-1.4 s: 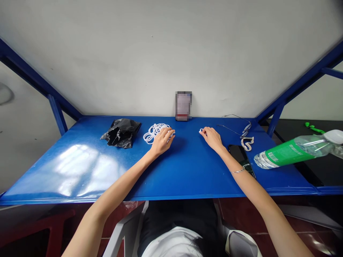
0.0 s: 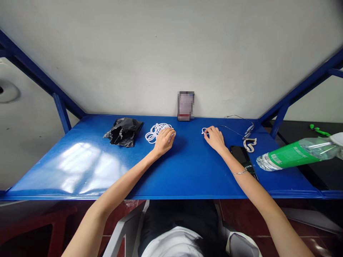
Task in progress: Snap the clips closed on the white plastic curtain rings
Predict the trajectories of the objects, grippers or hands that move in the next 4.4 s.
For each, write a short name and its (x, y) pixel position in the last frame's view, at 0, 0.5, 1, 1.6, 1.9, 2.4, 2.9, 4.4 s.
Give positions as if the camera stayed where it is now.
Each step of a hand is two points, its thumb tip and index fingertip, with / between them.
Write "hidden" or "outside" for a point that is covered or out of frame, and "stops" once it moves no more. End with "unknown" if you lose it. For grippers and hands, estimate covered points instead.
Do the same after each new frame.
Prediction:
left hand: (174, 134)/(176, 133) (175, 134)/(176, 134) (185, 145)/(187, 142) (187, 149)/(188, 139) (185, 145)/(185, 134) (185, 145)/(184, 134) (186, 145)/(183, 133) (187, 147)/(184, 136)
right hand: (206, 133)/(205, 134) (206, 133)/(205, 134) (188, 142)/(187, 141) (186, 144)/(186, 144) (189, 142)/(187, 142) (189, 142)/(188, 141) (190, 141)/(189, 141) (191, 143)/(191, 145)

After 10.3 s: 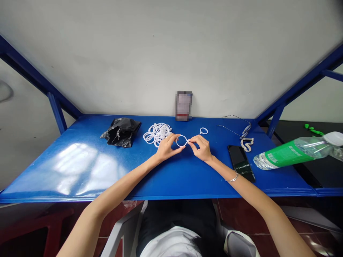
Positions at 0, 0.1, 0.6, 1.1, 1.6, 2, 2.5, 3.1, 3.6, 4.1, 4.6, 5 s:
left hand: (184, 146)/(182, 136) (184, 146)/(182, 136) (184, 147)/(182, 137) (184, 146)/(182, 138) (184, 146)/(181, 139) (185, 147)/(180, 141) (186, 148)/(179, 143) (185, 147)/(182, 137) (185, 146)/(183, 137) (186, 149)/(184, 140) (186, 148)/(185, 137) (185, 148)/(185, 141)

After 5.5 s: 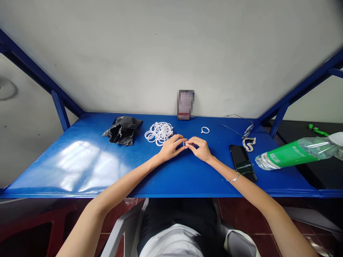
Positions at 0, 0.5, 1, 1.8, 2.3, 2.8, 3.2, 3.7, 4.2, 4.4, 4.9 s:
white plastic curtain ring: (184, 143) (185, 143) (185, 133) (188, 90) (201, 82) (200, 86) (198, 88) (198, 88) (197, 93) (198, 94) (193, 94)
left hand: (187, 147)/(187, 140) (188, 148)/(187, 138) (189, 138)/(188, 125) (195, 101)/(196, 75) (199, 96)/(200, 68) (202, 100)/(201, 68) (202, 100)/(202, 74) (201, 101)/(200, 69) (205, 105)/(196, 83) (206, 107)/(195, 89) (200, 103)/(197, 76)
right hand: (187, 144)/(185, 145) (188, 144)/(186, 144) (193, 134)/(191, 132) (202, 94)/(199, 90) (215, 90)/(215, 83) (215, 91)/(214, 87) (211, 92)/(212, 86) (211, 92)/(211, 90) (211, 93)/(212, 93) (212, 93)/(212, 94) (207, 96)/(206, 99)

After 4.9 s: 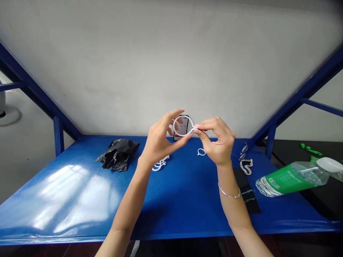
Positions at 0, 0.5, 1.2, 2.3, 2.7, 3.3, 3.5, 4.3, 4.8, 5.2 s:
white plastic curtain ring: (183, 126) (181, 126) (186, 126) (189, 129) (189, 132) stops
left hand: (190, 133)/(186, 112) (190, 134)/(187, 116) (191, 134)/(189, 116) (197, 139)/(195, 118) (200, 139)/(201, 128) (201, 143)/(202, 132) (201, 143)/(203, 132) (202, 146)/(204, 131) (202, 144)/(204, 132) (202, 143)/(202, 131)
right hand: (195, 128)/(195, 130) (193, 127)/(193, 127) (198, 126)/(198, 125) (192, 131)/(190, 129) (190, 132)/(188, 133) (191, 135)/(190, 136) stops

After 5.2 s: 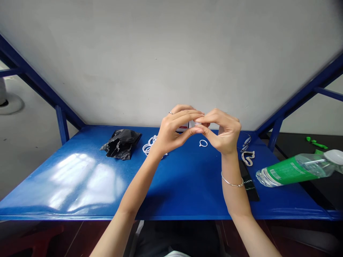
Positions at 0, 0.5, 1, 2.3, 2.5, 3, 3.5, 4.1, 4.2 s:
left hand: (207, 132)/(207, 120) (203, 130)/(202, 106) (201, 127)/(200, 108) (207, 130)/(205, 119) (205, 131)/(203, 107) (200, 130)/(202, 106) (199, 129)/(203, 106) stops
right hand: (195, 125)/(195, 125) (200, 121)/(200, 118) (202, 121)/(202, 119) (197, 128)/(198, 125) (200, 124)/(198, 121) (200, 121)/(200, 117) (200, 123)/(201, 119) (202, 121)/(204, 118) (202, 121)/(205, 117)

